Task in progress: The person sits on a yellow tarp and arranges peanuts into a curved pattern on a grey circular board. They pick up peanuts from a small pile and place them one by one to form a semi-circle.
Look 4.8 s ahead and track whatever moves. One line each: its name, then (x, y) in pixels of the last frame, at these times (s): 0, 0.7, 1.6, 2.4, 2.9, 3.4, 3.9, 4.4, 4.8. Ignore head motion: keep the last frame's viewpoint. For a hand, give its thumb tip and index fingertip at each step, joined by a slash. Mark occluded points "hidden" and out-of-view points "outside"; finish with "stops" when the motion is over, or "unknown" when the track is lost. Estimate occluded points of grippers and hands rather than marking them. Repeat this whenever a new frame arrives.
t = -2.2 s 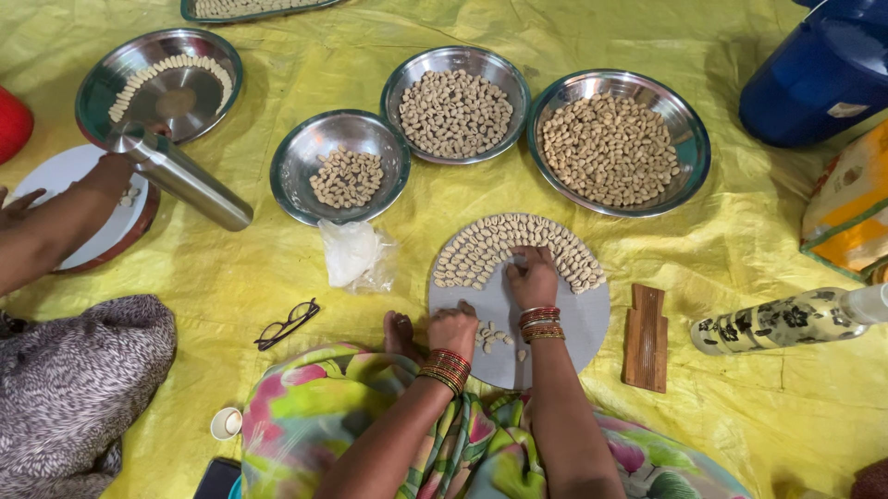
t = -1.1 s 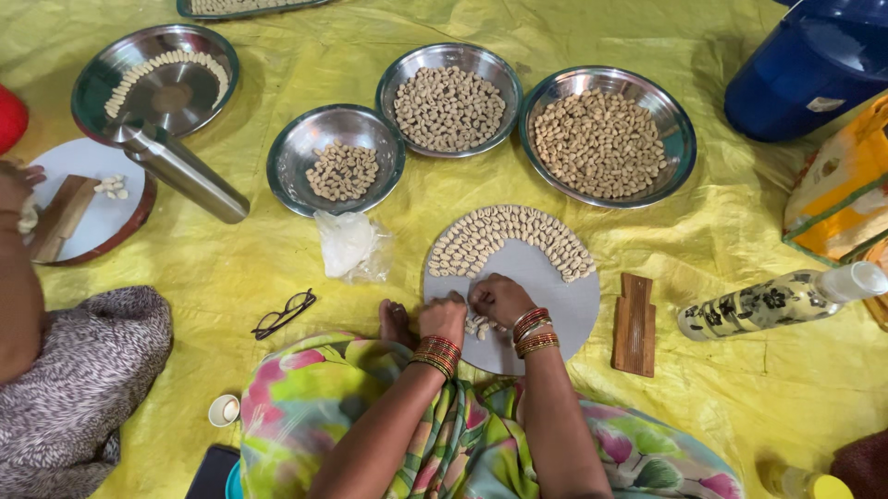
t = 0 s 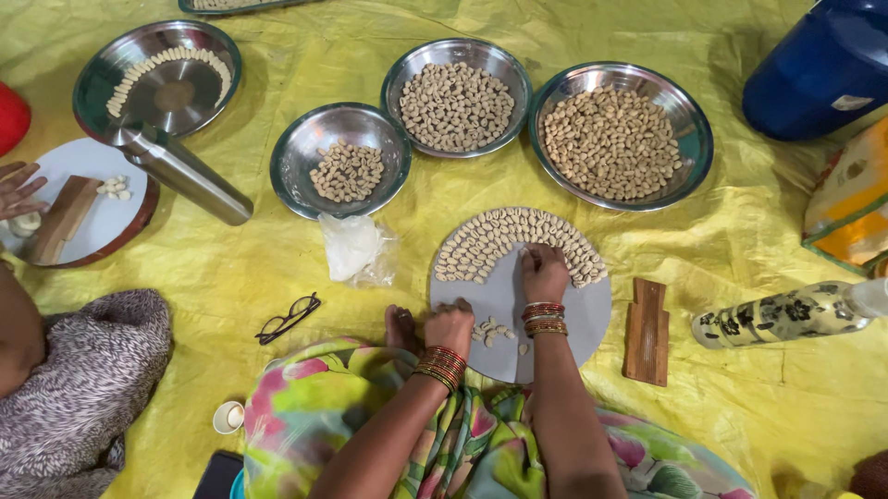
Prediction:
right hand: (527, 255)/(531, 247) (526, 251)/(528, 246) (486, 302)/(486, 292) (527, 262)/(529, 255) (526, 258)/(531, 248) (525, 256)/(530, 246) (490, 310)/(499, 307) (488, 313)/(496, 304) (495, 307)/(499, 299)

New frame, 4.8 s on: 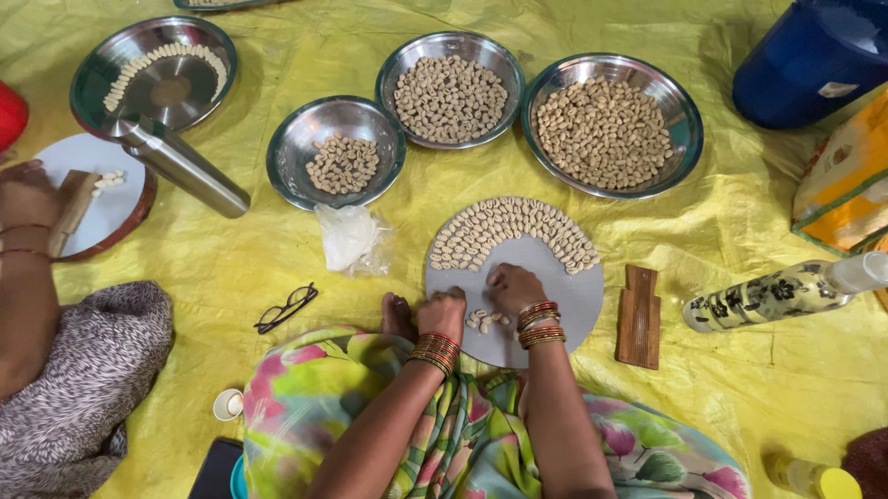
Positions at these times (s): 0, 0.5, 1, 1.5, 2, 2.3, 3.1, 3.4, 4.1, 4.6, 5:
right hand: (491, 296)/(495, 288) (519, 256)/(522, 243) (544, 256)/(543, 243) (525, 253)/(530, 247) (524, 244)/(532, 242) (525, 251)/(529, 245) (474, 307)/(480, 298) (504, 272)/(505, 264) (531, 245)/(536, 242) stops

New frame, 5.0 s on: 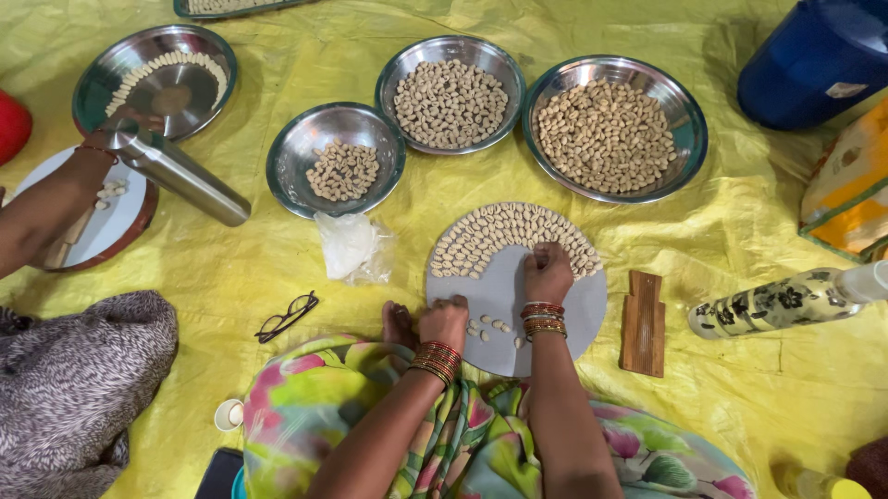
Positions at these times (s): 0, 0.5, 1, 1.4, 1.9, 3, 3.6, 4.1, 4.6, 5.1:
pale peanut: (486, 317) (486, 317) (486, 317) (486, 317) (486, 317) (486, 312) (551, 252) (546, 252) (545, 253) hidden
right hand: (530, 257)/(538, 250) (494, 316)/(492, 309) (526, 277)/(524, 268) (545, 255)/(549, 252) (547, 250)/(553, 249) (492, 311)/(488, 303) (551, 257)/(557, 253) (545, 256)/(553, 252) (547, 256)/(552, 252) (505, 321)/(517, 309)

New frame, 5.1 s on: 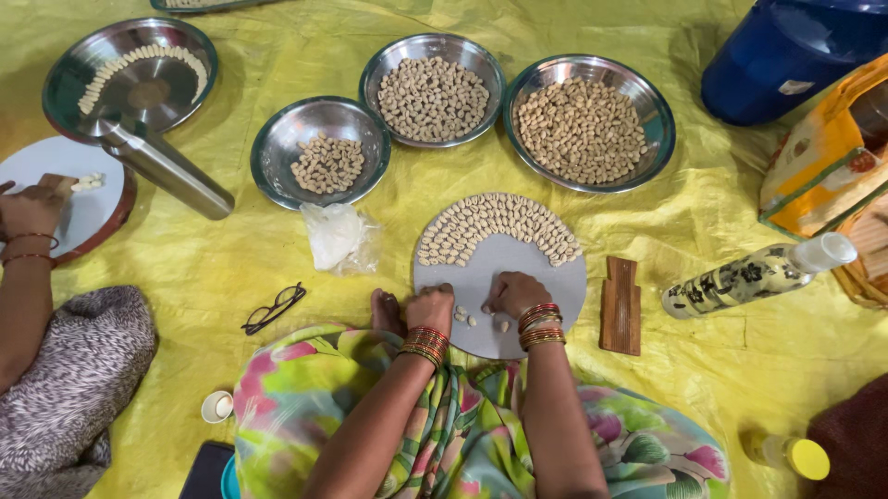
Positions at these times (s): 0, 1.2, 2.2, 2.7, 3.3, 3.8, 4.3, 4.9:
pale peanut: (504, 327) (504, 327) (504, 327) (516, 302) (531, 274) (534, 255) (536, 252) hidden
pale peanut: (488, 309) (528, 255) hidden hidden hidden hidden hidden hidden
pale peanut: (472, 320) (472, 320) (472, 320) (472, 320) (472, 320) (472, 320) (472, 320) (503, 290)
right hand: (488, 311)/(499, 299) (527, 259)/(533, 252) (509, 276)/(527, 281) (499, 323)/(510, 311) (526, 275)/(537, 273) (530, 256)/(541, 261) (530, 253)/(540, 256) (470, 328)/(474, 309)

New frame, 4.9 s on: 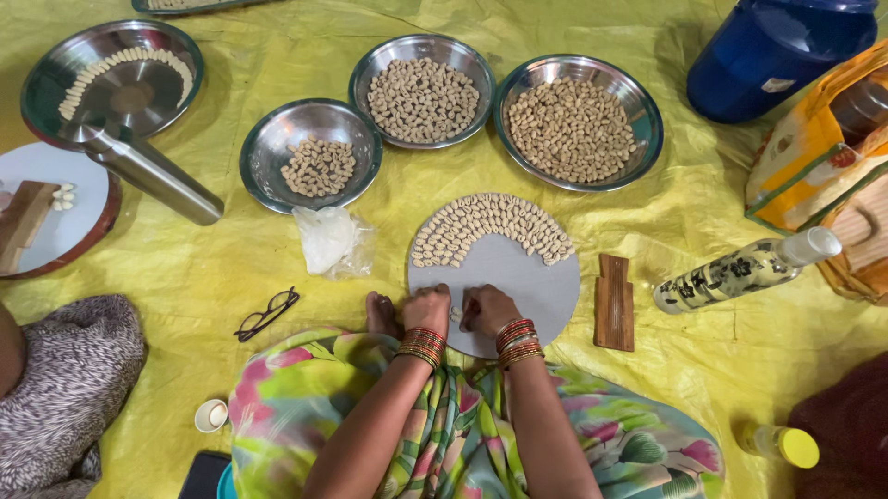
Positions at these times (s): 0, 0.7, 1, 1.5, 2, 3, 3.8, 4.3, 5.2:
pale peanut: (497, 290) (533, 254) (533, 254) hidden hidden hidden hidden hidden hidden
pale peanut: (456, 310) (456, 310) (456, 310) (456, 310) (477, 288) (538, 263) hidden hidden hidden
pale peanut: (457, 316) (457, 316) (457, 316) (457, 316) (457, 316) (457, 316) (490, 291) (525, 277) (529, 273)
right hand: (465, 327)/(469, 307) (526, 257)/(537, 261) (528, 255)/(541, 262) (476, 313)/(463, 287) (481, 299)/(473, 285) (534, 267)/(543, 267) (487, 292)/(491, 285) (524, 278)/(530, 272) (523, 273)/(532, 273)

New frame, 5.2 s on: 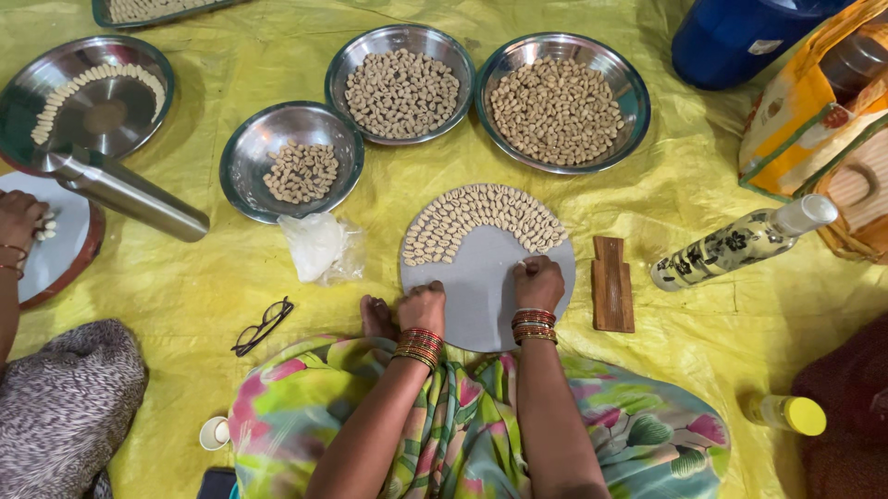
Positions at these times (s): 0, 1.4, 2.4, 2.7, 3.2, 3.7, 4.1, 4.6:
left hand: (430, 297)/(429, 292) (431, 297)/(430, 294) (430, 296)/(428, 292) (429, 297)/(428, 293) (429, 298)/(428, 293) (434, 303)/(436, 307) (437, 306)/(440, 312) (433, 307)/(433, 308)
right hand: (518, 265)/(527, 264) (531, 257)/(542, 255) (530, 261)/(540, 259) (531, 259)/(541, 259) (513, 258)/(516, 256) (435, 281)/(434, 256) (435, 283)/(427, 259) (436, 281)/(438, 257)

